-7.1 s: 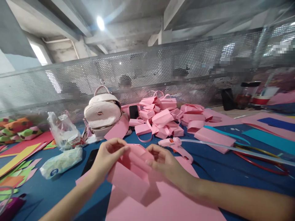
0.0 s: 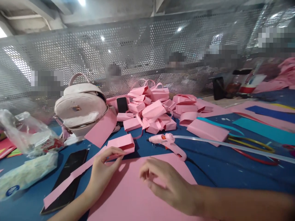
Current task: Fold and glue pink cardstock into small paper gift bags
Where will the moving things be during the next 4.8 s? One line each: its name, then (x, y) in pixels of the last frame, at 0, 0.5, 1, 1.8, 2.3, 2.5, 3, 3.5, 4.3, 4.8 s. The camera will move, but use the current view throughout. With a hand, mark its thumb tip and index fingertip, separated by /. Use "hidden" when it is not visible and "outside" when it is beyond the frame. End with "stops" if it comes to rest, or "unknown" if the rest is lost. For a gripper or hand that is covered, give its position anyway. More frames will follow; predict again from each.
pink cardstock bag with open flap: (122, 145) (124, 146) (128, 156) (130, 158) (131, 160) stops
left hand: (121, 154)/(125, 155) (123, 158)/(126, 159) (128, 174)/(132, 176) (129, 173)/(131, 176) (131, 175)/(133, 179) (134, 176)/(135, 179) (136, 176)/(136, 180) stops
right hand: (145, 181)/(142, 181) (144, 160)/(141, 157) (143, 173)/(143, 171) (142, 174)/(144, 173) (143, 176)/(145, 177) (143, 176)/(144, 176) (145, 179)/(144, 178) (145, 180)/(144, 180) (145, 180)/(144, 179) (143, 178)/(143, 177)

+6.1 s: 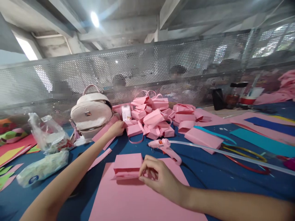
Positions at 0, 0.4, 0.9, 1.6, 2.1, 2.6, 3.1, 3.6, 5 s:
left hand: (126, 129)/(126, 125) (127, 130)/(127, 125) (131, 185)/(132, 176) (130, 182)/(131, 186) (129, 183)/(130, 187) (133, 183)/(131, 188) (132, 184)/(131, 190) (131, 185)/(131, 191) (129, 180)/(131, 180)
right hand: (141, 178)/(141, 178) (141, 177)/(142, 177) (140, 177)/(140, 177) (137, 183)/(138, 184) (138, 184)/(138, 184) (137, 187)/(139, 188) (136, 188)/(139, 190) (136, 187)/(139, 190) (139, 162)/(144, 167)

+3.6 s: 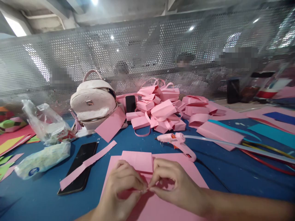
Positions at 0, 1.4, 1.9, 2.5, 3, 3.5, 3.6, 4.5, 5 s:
pink cardstock bag with open flap: (138, 165) (137, 156) stops
left hand: (144, 185)/(145, 194) (139, 178)/(141, 178) (136, 177)/(140, 177) (135, 176)/(140, 177) (130, 181)/(140, 167) (135, 179)/(141, 171) (134, 179)/(141, 167) (140, 182)/(146, 179) (141, 183)/(146, 182)
right hand: (149, 187)/(152, 190) (153, 160)/(157, 165) stops

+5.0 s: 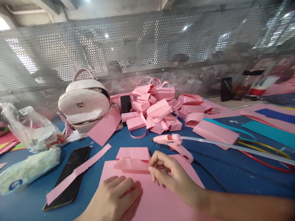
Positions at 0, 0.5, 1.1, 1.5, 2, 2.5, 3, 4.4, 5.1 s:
left hand: (136, 191)/(142, 189) (134, 194)/(142, 189) (134, 193)/(141, 190) (132, 193)/(142, 186) (136, 194)/(144, 186) (138, 195)/(144, 190) (135, 194)/(143, 187) (137, 195)/(145, 176) (139, 191)/(146, 185)

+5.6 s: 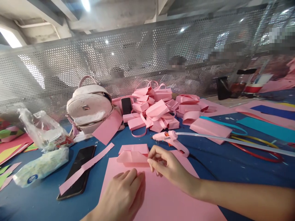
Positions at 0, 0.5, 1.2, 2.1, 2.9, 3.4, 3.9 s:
pink cardstock bag with open flap: (134, 156) (132, 146) (127, 219) hidden (130, 200) (130, 196) (130, 195)
left hand: (140, 182)/(143, 185) (140, 194)/(149, 170) (139, 171)/(139, 149) (136, 144)/(138, 149) (133, 145)/(136, 149) (136, 149)/(138, 152) (143, 157)/(144, 161)
right hand: (147, 159)/(151, 162) (153, 148)/(157, 153) outside unknown

